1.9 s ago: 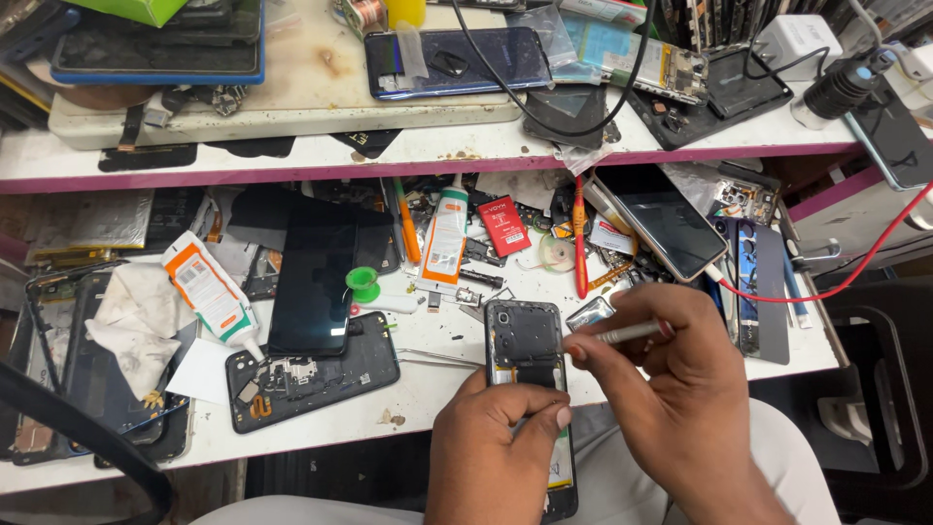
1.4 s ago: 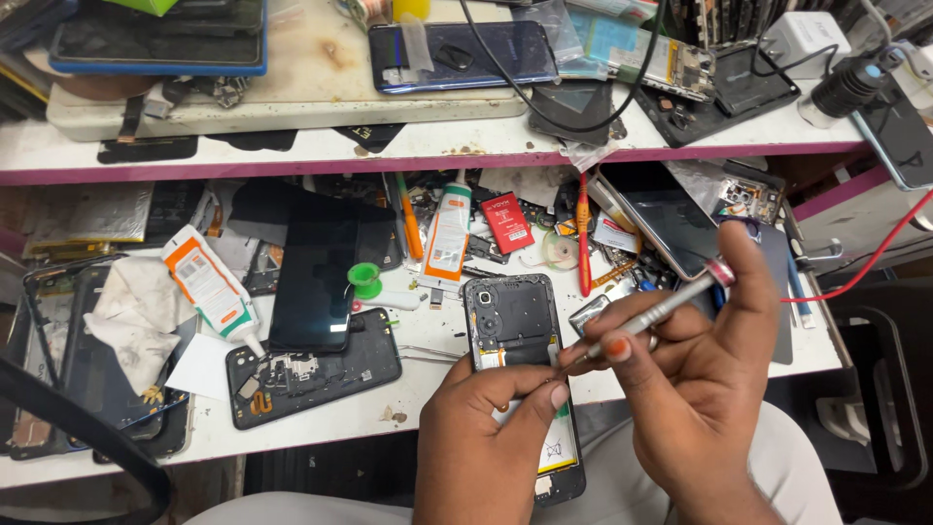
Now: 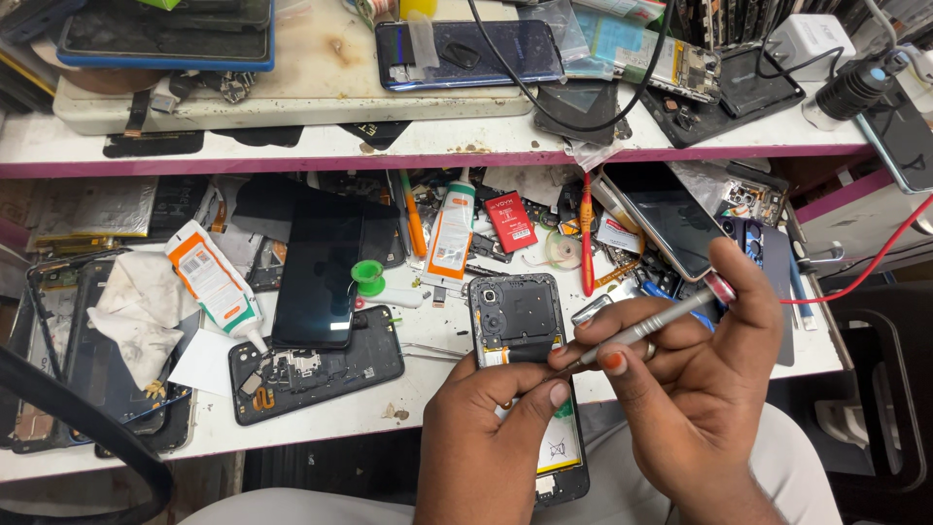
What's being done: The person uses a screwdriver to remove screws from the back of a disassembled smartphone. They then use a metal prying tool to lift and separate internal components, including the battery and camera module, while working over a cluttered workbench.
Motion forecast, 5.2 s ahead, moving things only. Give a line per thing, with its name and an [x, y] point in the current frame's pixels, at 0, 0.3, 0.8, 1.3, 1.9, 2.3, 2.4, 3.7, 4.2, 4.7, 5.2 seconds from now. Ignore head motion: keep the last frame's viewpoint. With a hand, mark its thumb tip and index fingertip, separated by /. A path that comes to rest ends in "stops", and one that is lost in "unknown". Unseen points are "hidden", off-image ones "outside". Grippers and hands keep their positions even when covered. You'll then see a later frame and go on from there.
opened smartphone with exposed battery: [529, 389] [533, 393] [575, 417] [583, 424] [572, 430] [570, 432] [571, 432] [572, 440] [516, 373] stops
silver precision screwdriver with red cap: [641, 330] [666, 323] [692, 306] [686, 307] [658, 321] [661, 318] [659, 320] [650, 314] [689, 325] [664, 334] [663, 334]
left hand: [563, 389]/[558, 368] [565, 397]/[565, 376] [612, 437]/[611, 425] [620, 449]/[617, 438] [607, 456]/[605, 445] [602, 453]/[601, 438] [599, 453]/[599, 437] [606, 459]/[602, 450] [560, 386]/[554, 361] [562, 389]/[550, 369] [565, 391]/[553, 371]
right hand: [611, 352]/[718, 250] [634, 348]/[774, 246] [649, 313]/[784, 254] [642, 311]/[776, 259] [616, 324]/[704, 281] [632, 323]/[675, 294] [630, 321]/[676, 297] [615, 324]/[660, 265] [670, 331]/[803, 256] [637, 347]/[743, 269] [634, 346]/[743, 270]

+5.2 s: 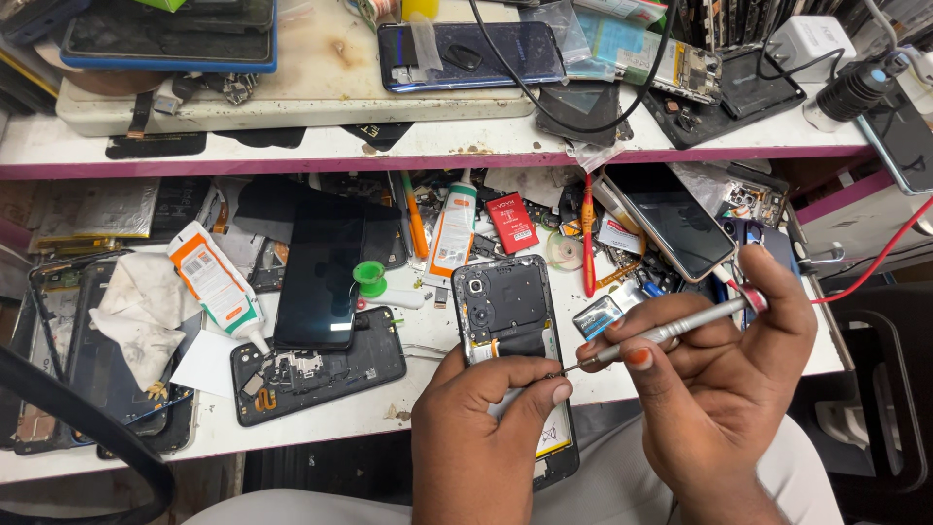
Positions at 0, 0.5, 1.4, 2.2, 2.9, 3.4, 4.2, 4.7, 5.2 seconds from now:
opened smartphone with exposed battery: [515, 372] [517, 375] [526, 384] [525, 384] [566, 411] [565, 412] [554, 415] stops
silver precision screwdriver with red cap: [663, 331] [659, 332] [663, 336] [663, 336] [702, 292] [692, 292] [657, 304] [663, 299] [649, 303]
left hand: [565, 388]/[554, 368] [563, 388]/[553, 371] [566, 392]/[561, 364] [563, 392]/[556, 370] [606, 438]/[599, 422] [602, 439]/[598, 422] [590, 433]/[588, 417] [589, 435]/[587, 416] [582, 433]/[580, 417]
right hand: [634, 343]/[742, 267] [631, 344]/[740, 258] [641, 345]/[750, 268] [638, 347]/[746, 267] [680, 284]/[776, 235] [666, 285]/[764, 229] [636, 317]/[688, 272] [643, 301]/[691, 272] [627, 298]/[673, 274]

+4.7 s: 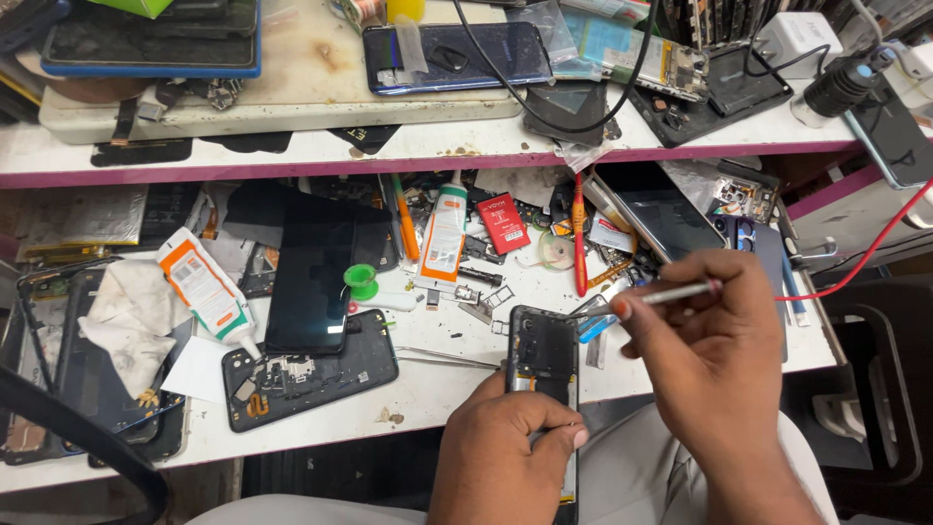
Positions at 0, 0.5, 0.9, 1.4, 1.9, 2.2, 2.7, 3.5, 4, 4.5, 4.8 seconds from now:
opened smartphone with exposed battery: [542, 417] [537, 418] [529, 420] [533, 406] [508, 378] [510, 379] [509, 380] [504, 376] [427, 339] [415, 334] [415, 335]
silver precision screwdriver with red cap: [646, 300] [633, 305] [616, 303] [661, 292] [642, 323] [635, 326] [640, 327] [639, 323] [626, 329] [558, 364] [545, 372]
left hand: [576, 438]/[574, 420] [569, 436]/[567, 420] [565, 434]/[561, 420] [574, 414]/[566, 396] [545, 384]/[540, 355] [549, 387]/[542, 355] [547, 387]/[542, 358] [543, 379]/[539, 358] [432, 328]/[456, 317] stops
right hand: [627, 303]/[672, 273] [611, 301]/[656, 275] [589, 320]/[629, 264] [626, 300]/[772, 224] [619, 338]/[726, 254] [609, 340]/[708, 255] [611, 338]/[722, 248] [609, 334]/[726, 248] [592, 344]/[715, 254] [535, 388]/[620, 286] [513, 400]/[590, 305]

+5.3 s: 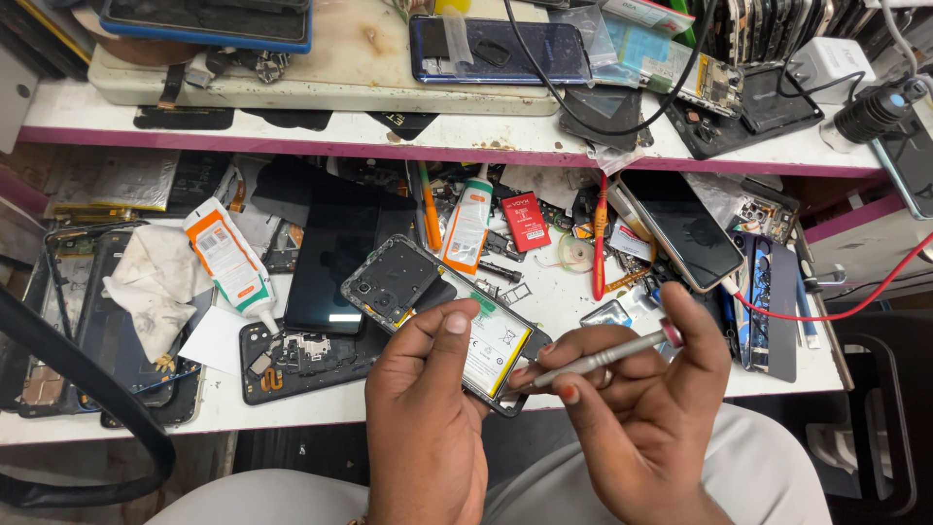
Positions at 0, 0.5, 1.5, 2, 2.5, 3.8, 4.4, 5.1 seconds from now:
opened smartphone with exposed battery: [446, 325] [448, 329] [437, 323] [438, 319] [433, 321] [444, 329] [459, 328] [506, 335]
silver precision screwdriver with red cap: [595, 360] [588, 368] [580, 371] [571, 385] [567, 395] [570, 385] [616, 347] [647, 334]
left hand: [451, 317]/[479, 307] [437, 316]/[466, 304] [437, 319]/[465, 307] [468, 325]/[488, 317] [457, 326]/[480, 315] [468, 330]/[487, 322] [490, 336]/[498, 322] [561, 371]/[556, 346]
right hand: [570, 383]/[667, 294] [566, 383]/[654, 321] [560, 387]/[642, 325] [537, 402]/[586, 348] [549, 416]/[562, 382] [544, 404]/[559, 368] [591, 370]/[661, 276] [641, 340]/[713, 268]

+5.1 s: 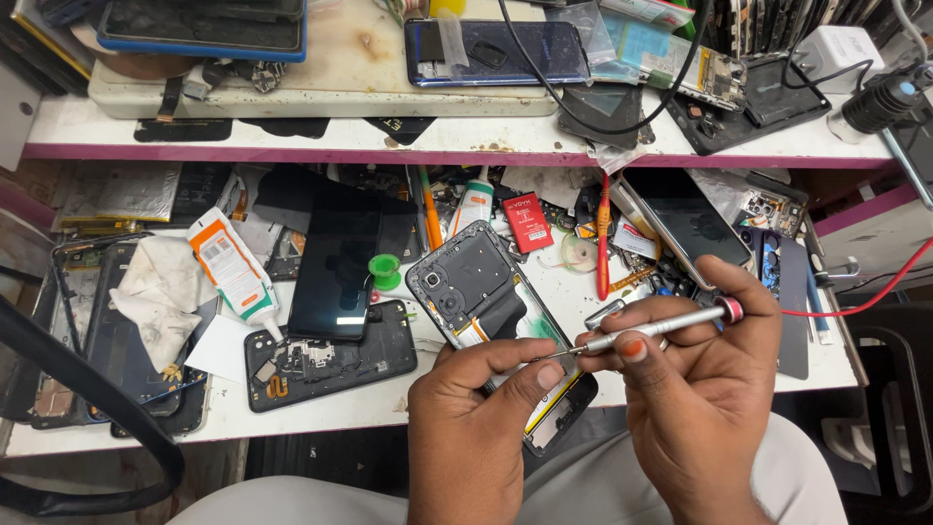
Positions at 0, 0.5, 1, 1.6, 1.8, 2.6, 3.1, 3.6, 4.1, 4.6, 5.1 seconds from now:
opened smartphone with exposed battery: [501, 337] [497, 333] [460, 322] [458, 321] [457, 321] [456, 322] [445, 321] [432, 319] [423, 320] [411, 311] [428, 321]
silver precision screwdriver with red cap: [641, 332] [649, 328] [676, 325] [675, 325] [674, 325] [666, 326] [613, 332] [596, 334] [582, 330] [615, 302] [563, 299]
small SIM card tray: hidden hidden hidden hidden hidden hidden [526, 326] [526, 326] [526, 326] [526, 326] [582, 341]
left hand: [557, 372]/[551, 347] [565, 370]/[534, 311] [508, 349]/[477, 283] [506, 349]/[474, 280] [506, 349]/[474, 280] [502, 354]/[476, 285] [490, 358]/[469, 285] [475, 357]/[449, 283] [467, 355]/[439, 282] [467, 342]/[451, 285] [475, 344]/[476, 316]
right hand: [635, 339]/[706, 264] [642, 336]/[720, 260] [649, 327]/[753, 272] [648, 327]/[745, 273] [647, 328]/[746, 272] [636, 330]/[726, 270] [602, 343]/[631, 305] [583, 331]/[613, 315] [566, 334]/[596, 306] [602, 313]/[576, 284] [531, 337]/[538, 331]

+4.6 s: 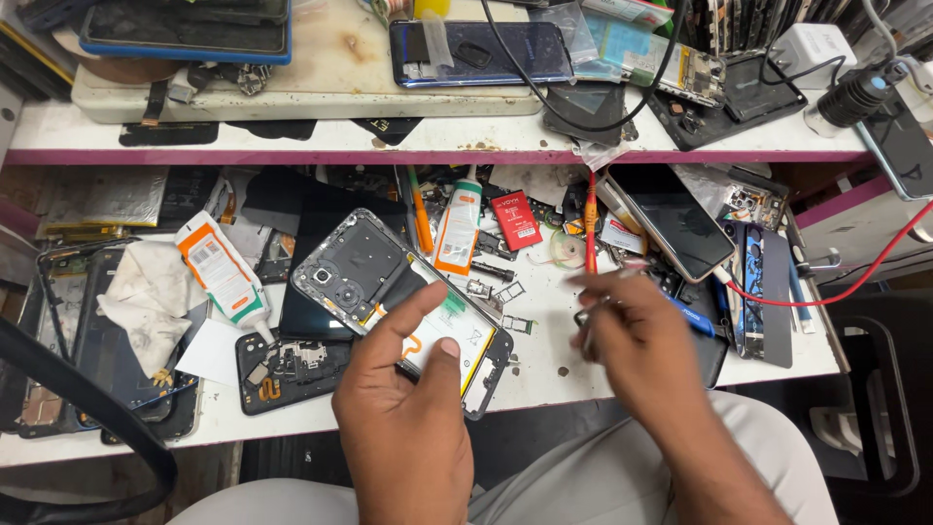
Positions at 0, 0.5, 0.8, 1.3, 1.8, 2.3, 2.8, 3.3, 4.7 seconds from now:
opened smartphone with exposed battery: [402, 314] [420, 322] [500, 312] [587, 358] [606, 372] [590, 355] [375, 294] [325, 304] [334, 312]
silver precision screwdriver with red cap: [605, 299] [554, 297] [656, 273] [787, 326] [780, 338] [723, 328] [654, 285] [546, 321] [546, 303]
small SIM card tray: [518, 324] [572, 338] [612, 349] [758, 338] hidden hidden hidden hidden hidden
left hand: [459, 343]/[442, 286] [466, 345]/[467, 317] [502, 380]/[544, 356] [567, 408]/[582, 423] [570, 430]/[586, 435] [540, 414]/[588, 421] [427, 337]/[424, 291] [332, 320]/[333, 273] [336, 326]/[336, 286]
right hand: [592, 310]/[566, 282] [523, 336]/[530, 329] [627, 290]/[627, 271] [781, 335]/[772, 314] [734, 338]/[749, 324] [657, 349]/[663, 310] [636, 306]/[663, 215] [544, 336]/[546, 265] [542, 308]/[552, 290]

